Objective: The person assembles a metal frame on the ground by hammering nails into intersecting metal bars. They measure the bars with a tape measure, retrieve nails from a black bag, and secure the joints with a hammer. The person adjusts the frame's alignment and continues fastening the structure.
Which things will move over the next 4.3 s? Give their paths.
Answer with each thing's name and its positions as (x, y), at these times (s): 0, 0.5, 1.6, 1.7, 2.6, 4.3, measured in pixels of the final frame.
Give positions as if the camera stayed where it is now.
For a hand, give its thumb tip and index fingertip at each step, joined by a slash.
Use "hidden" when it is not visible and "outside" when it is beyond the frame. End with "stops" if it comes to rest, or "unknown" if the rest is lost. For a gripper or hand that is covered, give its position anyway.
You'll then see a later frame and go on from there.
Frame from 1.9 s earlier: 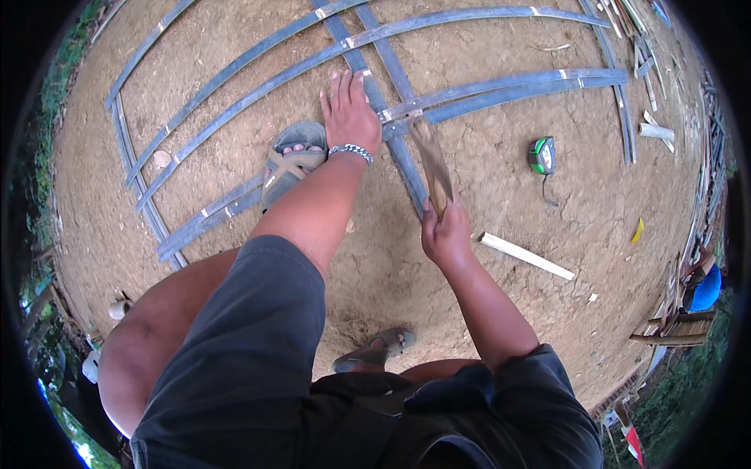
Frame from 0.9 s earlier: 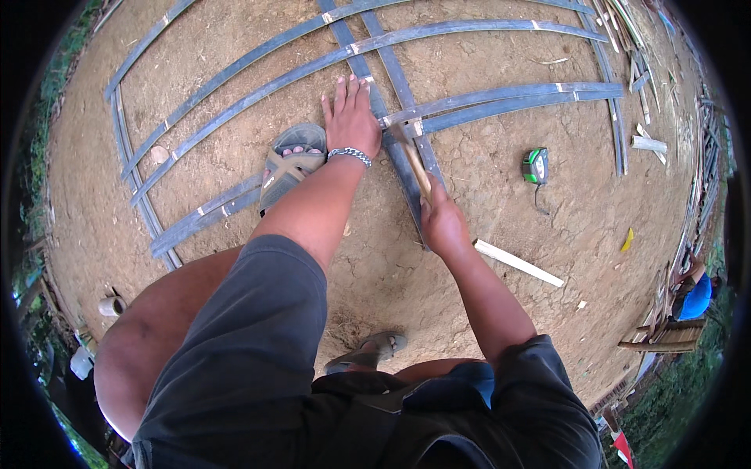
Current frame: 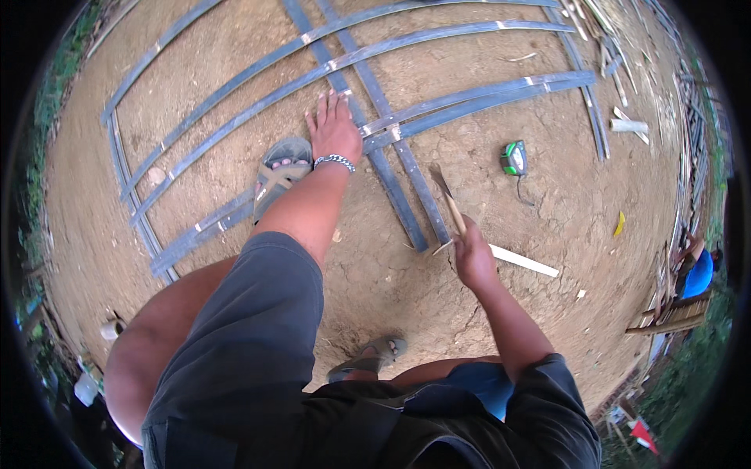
wooden-handled hatchet hammer: (451, 204) (526, 251) (502, 257) (498, 255) (497, 254) (497, 226)
left hand: (348, 117)/(342, 95) (230, 131)/(228, 92) (319, 287)/(306, 295) (322, 290)/(307, 295) (318, 308)/(312, 295) (313, 53)/(292, 34)
right hand: (457, 238)/(465, 214) (517, 271)/(525, 247) (472, 270)/(494, 262) (472, 271)/(495, 262) (478, 262)/(513, 252) (464, 234)/(501, 219)

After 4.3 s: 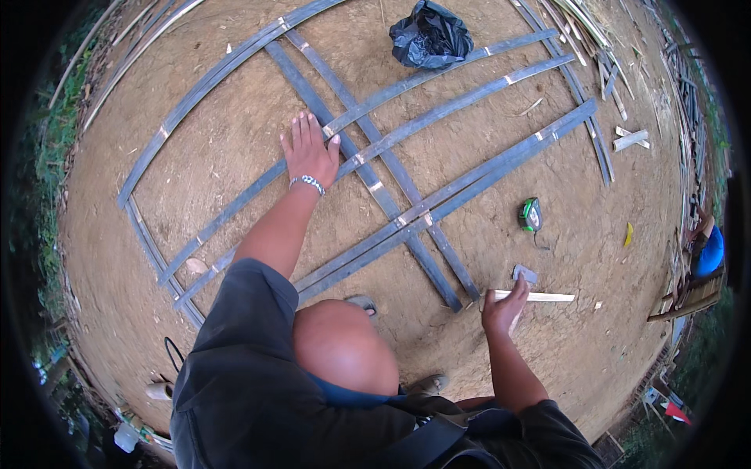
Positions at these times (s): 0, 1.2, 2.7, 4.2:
left hand: (335, 137)/(309, 116) (340, 158)/(318, 123) stops
right hand: (491, 289)/(522, 273) (383, 135)/(392, 101) (353, 132)/(354, 105) (409, 104)/(412, 90)

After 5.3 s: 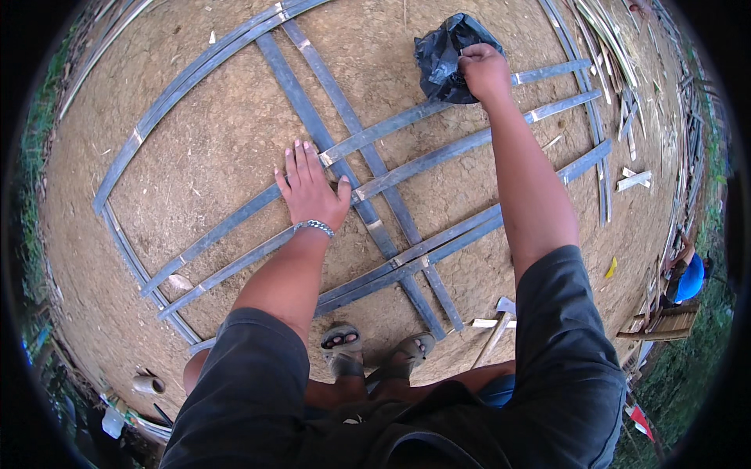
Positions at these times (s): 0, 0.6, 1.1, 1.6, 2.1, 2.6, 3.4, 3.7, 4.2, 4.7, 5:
wooden-handled hatchet hammer: (496, 333) (496, 333) (496, 333) (496, 333) (496, 333) (496, 333) (496, 333) (496, 333) (497, 325) (517, 311) (448, 216)
small nail: (462, 57) hidden hidden (356, 152) (352, 137) (354, 132) (352, 134) (349, 134) (340, 130) (344, 133) (352, 136)
right hand: (458, 57)/(462, 53) (382, 139)/(383, 134) (377, 148)/(375, 138) (361, 162)/(359, 160) (354, 139)/(351, 137) (358, 130)/(355, 128) (362, 140)/(357, 131) (412, 175)/(420, 155) (494, 326)/(509, 327) (491, 324)/(499, 318) (440, 252)/(448, 228)

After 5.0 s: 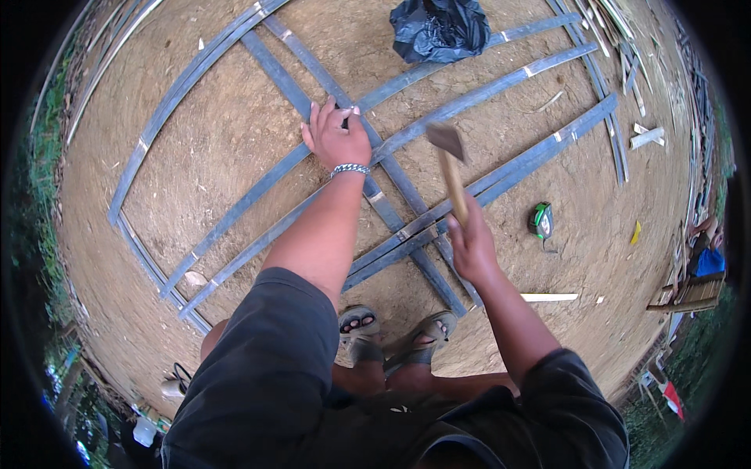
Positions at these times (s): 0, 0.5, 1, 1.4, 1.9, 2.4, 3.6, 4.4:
wooden-handled hatchet hammer: (452, 176) (376, 122) (373, 122) (373, 127) (394, 58) (389, 48) (377, 127) (403, 110)
left hand: (354, 110)/(351, 114) (357, 113)/(355, 113) (357, 115)/(357, 114) (358, 115)/(357, 113) (355, 113)/(353, 109) (314, 87)/(286, 82) (316, 94)/(295, 81) (317, 91)/(295, 80)
right hand: (453, 220)/(459, 195) (416, 167)/(410, 129) (416, 166)/(408, 126) (415, 168)/(409, 130) (390, 85)/(416, 62) (389, 88)/(417, 67) (412, 174)/(411, 134) (415, 165)/(413, 125)

